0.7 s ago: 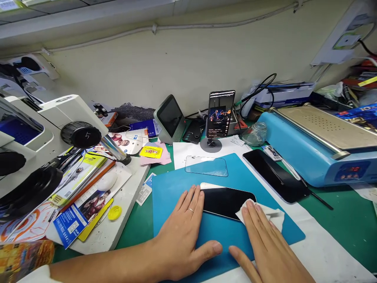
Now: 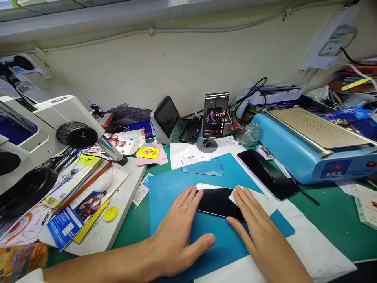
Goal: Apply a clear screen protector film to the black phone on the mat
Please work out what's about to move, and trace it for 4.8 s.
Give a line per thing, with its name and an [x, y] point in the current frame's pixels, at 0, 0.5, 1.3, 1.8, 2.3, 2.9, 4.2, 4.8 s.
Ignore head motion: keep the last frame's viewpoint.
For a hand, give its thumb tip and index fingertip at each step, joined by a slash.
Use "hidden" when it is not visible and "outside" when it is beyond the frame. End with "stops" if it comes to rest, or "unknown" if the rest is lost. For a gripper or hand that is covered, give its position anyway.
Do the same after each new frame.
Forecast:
white cleaning wipe: [249, 200] [219, 198] [219, 192] [255, 206] [270, 192] [263, 188] stops
clear screen protector with black border: [203, 166] [203, 166] [203, 166] [203, 166] [203, 166] [202, 165] [228, 254] [200, 243]
left hand: [213, 238]/[204, 192] [213, 237]/[204, 191] [209, 245]/[202, 190] [212, 243]/[203, 191] unknown
right hand: [227, 219]/[233, 190] [198, 222]/[194, 193] [194, 217]/[195, 187] [255, 230]/[242, 205] [262, 193]/[251, 179] [214, 172]/[213, 162] [249, 266]/[235, 217] [221, 254]/[214, 215]

